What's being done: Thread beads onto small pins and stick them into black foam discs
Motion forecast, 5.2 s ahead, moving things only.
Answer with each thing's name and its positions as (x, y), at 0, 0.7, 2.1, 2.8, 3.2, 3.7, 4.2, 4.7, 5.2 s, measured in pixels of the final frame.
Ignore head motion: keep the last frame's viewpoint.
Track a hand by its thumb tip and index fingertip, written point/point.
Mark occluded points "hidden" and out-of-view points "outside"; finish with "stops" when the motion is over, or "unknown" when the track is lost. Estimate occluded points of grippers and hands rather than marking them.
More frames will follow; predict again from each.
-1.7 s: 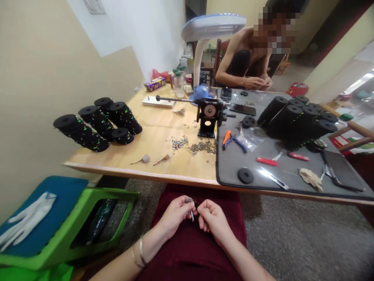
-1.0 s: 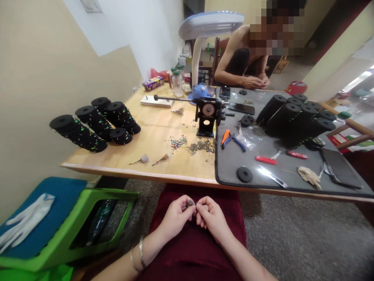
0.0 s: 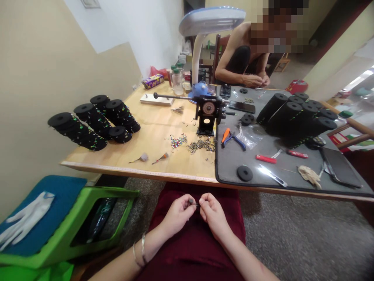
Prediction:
wire bead threader bundle with dark grey tab and pale beads: (191, 202) (187, 200) (183, 205) (185, 184) (186, 166) stops
wire bead threader bundle with light grey tab and yellow beads: (140, 158) (140, 158) (140, 158) (140, 158) (140, 158) (141, 157) (189, 205) (192, 206) (189, 204)
thin fishing line with small beads: (198, 204) (195, 206) (199, 207) (203, 217) (204, 215) (200, 219) hidden hidden hidden
left hand: (196, 207)/(194, 207) (194, 201)/(193, 199) (197, 202)/(192, 207) (190, 185)/(190, 190) (181, 163)/(184, 152) (139, 160)/(142, 155) (195, 207)/(192, 205) (201, 208)/(199, 211) (199, 206)/(194, 210)
right hand: (200, 197)/(202, 202) (195, 209)/(199, 212) (201, 200)/(203, 206) (199, 201)/(202, 206) (204, 198)/(205, 203) (204, 195)/(203, 201) (205, 195)/(206, 200) (197, 200)/(199, 206) (197, 199)/(200, 206)

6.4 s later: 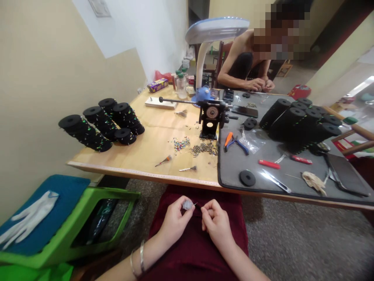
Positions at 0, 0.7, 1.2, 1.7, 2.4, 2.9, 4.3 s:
wire bead threader bundle with light grey tab and yellow beads: (187, 205) (190, 209) (191, 209) (192, 208) (189, 205) (192, 206) (178, 213)
thin fishing line with small beads: (198, 206) (198, 208) (198, 209) (199, 209) (198, 207) (201, 208) (197, 216)
left hand: (194, 205)/(192, 210) (196, 210)/(196, 214) (198, 210)/(195, 215) (201, 212)/(198, 215) (199, 205)/(196, 211) (202, 208)/(198, 214) (193, 217)/(188, 220)
right hand: (202, 207)/(204, 214) (199, 207)/(200, 212) (199, 206)/(201, 212) (200, 205)/(202, 209) (198, 205)/(201, 211) (203, 205)/(205, 208) (203, 215)/(200, 221)

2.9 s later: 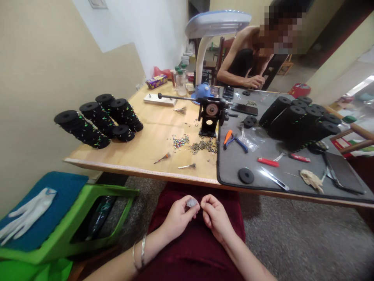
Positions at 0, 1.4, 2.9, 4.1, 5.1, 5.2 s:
wire bead threader bundle with light grey tab and yellow beads: (191, 203) (176, 209) (139, 154) (140, 158) stops
silver thread snips: (275, 180) (275, 180) (275, 180) (270, 173) (206, 207) (205, 206)
thin fishing line with small beads: (200, 205) (196, 212) hidden (203, 204) (201, 207) (201, 208)
left hand: (201, 205)/(196, 211) (192, 214)/(186, 216) (136, 157)/(139, 150) (203, 201)/(200, 207) (197, 207)/(198, 214) (197, 207)/(198, 214)
right hand: (201, 202)/(203, 205) (201, 212)/(198, 217) (201, 194)/(204, 201) (277, 179)/(275, 182) (205, 208)/(206, 217) (206, 208)/(206, 217)

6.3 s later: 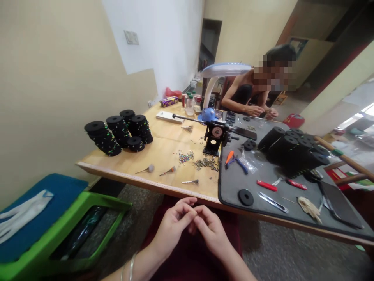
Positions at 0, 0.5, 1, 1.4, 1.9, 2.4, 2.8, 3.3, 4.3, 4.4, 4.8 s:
thin fishing line with small beads: (195, 211) (170, 193) (176, 191) (176, 190) (182, 193) (189, 194) (192, 195) (204, 205) (209, 206) stops
left hand: (195, 211)/(194, 220) (157, 194)/(159, 192) (170, 206)/(176, 200) (171, 205)/(176, 194) (175, 201)/(179, 191) (177, 201)/(179, 191) (182, 199)/(186, 191) (200, 202)/(197, 209) (203, 204)/(200, 211) stops
right hand: (194, 217)/(189, 218) (185, 194)/(183, 199) (181, 188)/(181, 194) (181, 188)/(180, 193) (190, 195)/(187, 198) (202, 196)/(201, 199) (201, 197)/(200, 200) (212, 200)/(204, 206) (226, 209)/(221, 209) (227, 207)/(221, 203) (213, 211)/(210, 206)

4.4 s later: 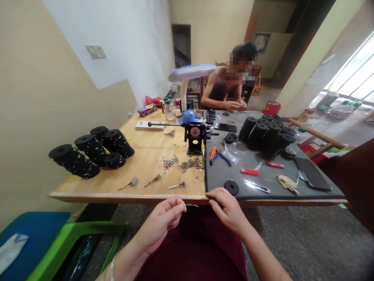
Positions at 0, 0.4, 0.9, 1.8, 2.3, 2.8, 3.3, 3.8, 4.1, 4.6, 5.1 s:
right hand: (211, 201)/(205, 198) (197, 208)/(194, 204) (198, 205)/(199, 211) (205, 209)/(203, 197) (198, 206)/(196, 211) (202, 206)/(200, 210) (195, 206)/(193, 210) (200, 206)/(198, 211) (195, 209)/(192, 206) (193, 206)/(193, 211) (198, 207)/(198, 213)

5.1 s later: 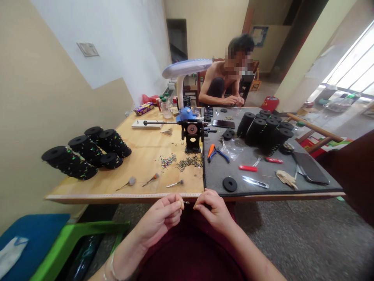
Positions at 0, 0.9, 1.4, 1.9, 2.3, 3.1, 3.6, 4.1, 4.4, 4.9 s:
black foam disc: (230, 184) (230, 184) (230, 184) (230, 184) (230, 184) (230, 184) (231, 185) (215, 194) (196, 204) (182, 195)
thin fishing line with small beads: (188, 202) (187, 202) (187, 203) (187, 203) (187, 203) (185, 207) (191, 212) (209, 217) hidden hidden
left hand: (182, 202)/(181, 209) (181, 202)/(180, 210) (185, 203)/(182, 211) (183, 201)/(182, 208) (187, 203)/(182, 211) (184, 203)/(180, 210) (183, 211)/(179, 219) (185, 219)/(188, 211) (197, 214)/(195, 191) (185, 203)/(181, 186)
right hand: (197, 205)/(197, 210) (194, 204)/(194, 211) (190, 206)/(188, 206) (193, 203)/(192, 209) (190, 206)/(187, 206) (191, 205)/(189, 211) (229, 184)/(233, 178) (218, 190)/(219, 186) (200, 196)/(198, 197) (190, 209)/(189, 214)

